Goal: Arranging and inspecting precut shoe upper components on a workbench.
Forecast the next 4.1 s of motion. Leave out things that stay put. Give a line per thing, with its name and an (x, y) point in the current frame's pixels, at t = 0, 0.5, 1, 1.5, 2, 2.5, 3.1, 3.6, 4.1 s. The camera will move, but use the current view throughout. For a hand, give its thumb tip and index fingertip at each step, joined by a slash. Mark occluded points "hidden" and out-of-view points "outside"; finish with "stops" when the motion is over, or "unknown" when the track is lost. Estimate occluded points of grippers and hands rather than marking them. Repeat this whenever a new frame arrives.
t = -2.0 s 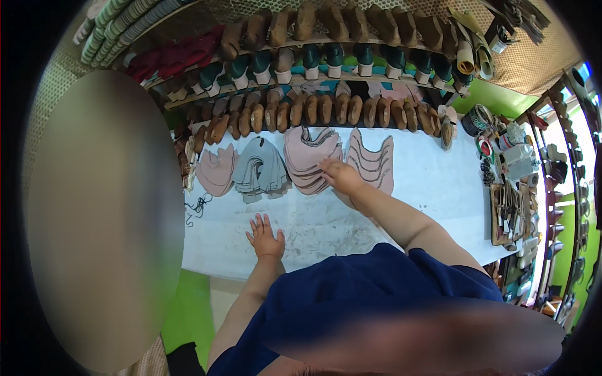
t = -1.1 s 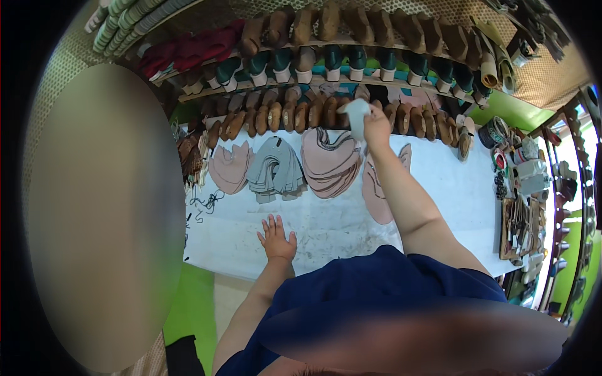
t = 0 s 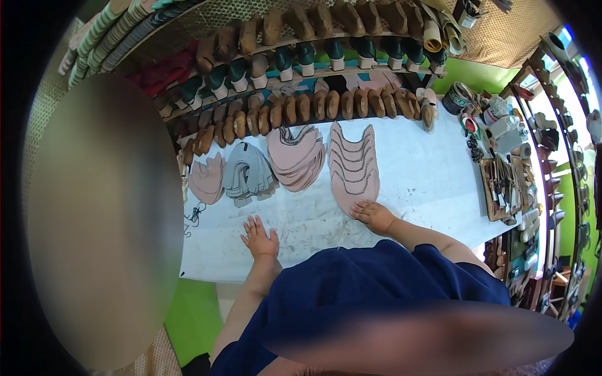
pink U-shaped shoe upper: (293, 154) (294, 154) (290, 144) (319, 136) (354, 215) (351, 218) stops
pink U-shaped shoe upper: hidden hidden hidden hidden (295, 151) (295, 151) (295, 152) (291, 137) (345, 108)
right hand: (361, 221)/(352, 213) (302, 168)/(297, 157) (295, 144)/(296, 139) (342, 151)/(328, 141) (361, 223)/(356, 213) (354, 219)/(354, 213) (298, 167)/(293, 161) (296, 134)/(298, 132) (357, 108)/(359, 104)

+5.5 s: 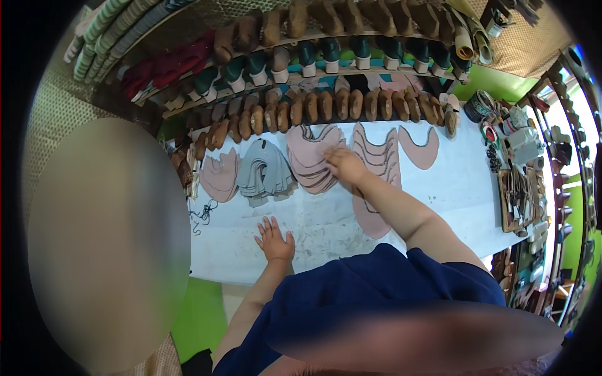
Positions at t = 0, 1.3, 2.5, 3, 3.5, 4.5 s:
pink U-shaped shoe upper: (313, 151) (419, 131) (422, 160) stops
pink U-shaped shoe upper: hidden (314, 149) (313, 150) (315, 125) (416, 128) (418, 173)
right hand: (329, 167)/(324, 155) (424, 139)/(420, 135) (310, 166)/(306, 158) (324, 127)/(328, 125) (421, 129)/(415, 123) (422, 187)/(419, 180)

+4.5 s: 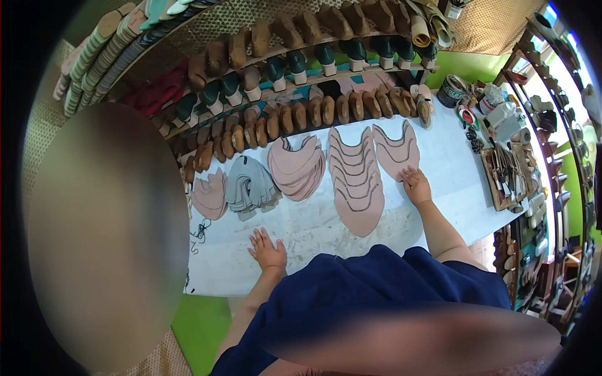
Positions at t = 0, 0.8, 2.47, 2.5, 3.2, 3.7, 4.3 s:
pink U-shaped shoe upper: (400, 167) (398, 149) (400, 161) (400, 161) (400, 161) hidden hidden
pink U-shaped shoe upper: (294, 159) (294, 159) (285, 161) (285, 160) (380, 112) (402, 174) (384, 179)
right hand: (406, 180)/(402, 174) (406, 155)/(402, 150) (293, 168)/(295, 162) (293, 166)/(297, 162) (398, 124)/(392, 119) (406, 185)/(399, 178) (322, 178)/(320, 166)

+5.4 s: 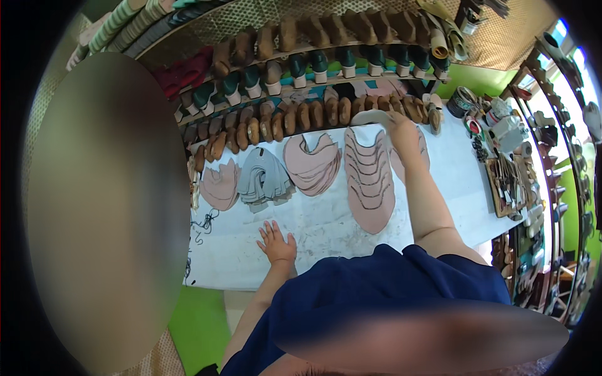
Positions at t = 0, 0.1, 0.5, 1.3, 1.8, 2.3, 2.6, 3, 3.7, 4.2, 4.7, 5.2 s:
pink U-shaped shoe upper: (375, 118) (391, 117) (413, 185) (416, 188) (416, 188) (416, 188) (416, 188) (416, 188) hidden hidden hidden hidden
pink U-shaped shoe upper: hidden hidden (310, 163) (310, 163) (310, 163) (342, 120) (416, 125) (428, 153) (412, 194) (418, 198) stops
pink U-shaped shoe upper: hidden hidden hidden hidden hidden hidden (363, 169) (363, 169) (363, 169) (361, 166) (360, 165) (366, 147)
right hand: (391, 121)/(389, 117) (405, 124)/(400, 119) (415, 195)/(409, 187) (334, 187)/(330, 177) (297, 172)/(293, 164) (353, 121)/(353, 111) (421, 122)/(417, 111) (429, 158)/(425, 154) (405, 206)/(406, 201) (361, 184)/(361, 172) (360, 179)/(363, 174) (372, 154)/(376, 155)

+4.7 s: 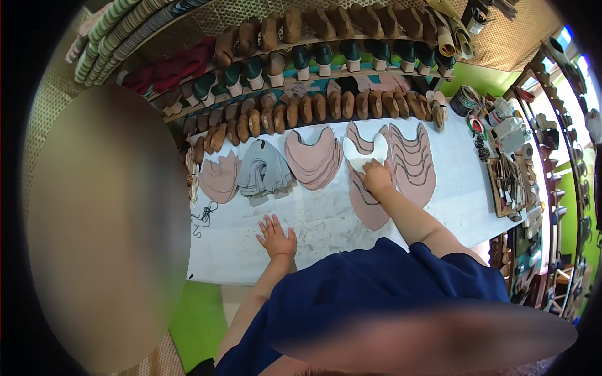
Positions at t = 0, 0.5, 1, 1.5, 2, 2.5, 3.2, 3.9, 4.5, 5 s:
pink U-shaped shoe upper: (363, 160) (369, 142) (415, 182) (419, 207) (419, 209) (417, 190) (421, 203) stops
right hand: (362, 174)/(365, 169) (375, 149)/(379, 149) (426, 180)/(432, 176) (426, 207)/(438, 200) (417, 221)/(418, 207) (429, 181)/(428, 178) (423, 208)/(421, 201) (416, 197)/(429, 181) (310, 169)/(306, 160) (309, 166)/(307, 159)

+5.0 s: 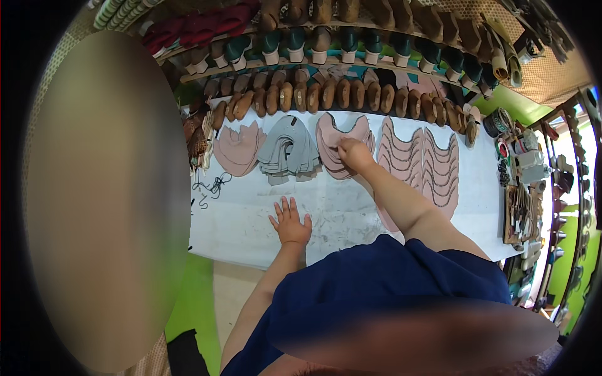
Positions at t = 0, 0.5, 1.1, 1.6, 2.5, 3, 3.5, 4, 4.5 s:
pink U-shaped shoe upper: (341, 140) (405, 117) (389, 216) (387, 216) (389, 224) stops
pink U-shaped shoe upper: hidden (343, 142) (343, 142) (343, 142) (361, 117) (439, 186) (432, 222) (444, 213) (444, 213)
right hand: (337, 153)/(335, 144) (409, 123)/(408, 116) (390, 230)/(389, 223) (381, 225)/(387, 221) (380, 123)/(382, 121) (446, 194)/(442, 190) (428, 233)/(426, 223) (409, 201)/(411, 201) (339, 154)/(334, 139)

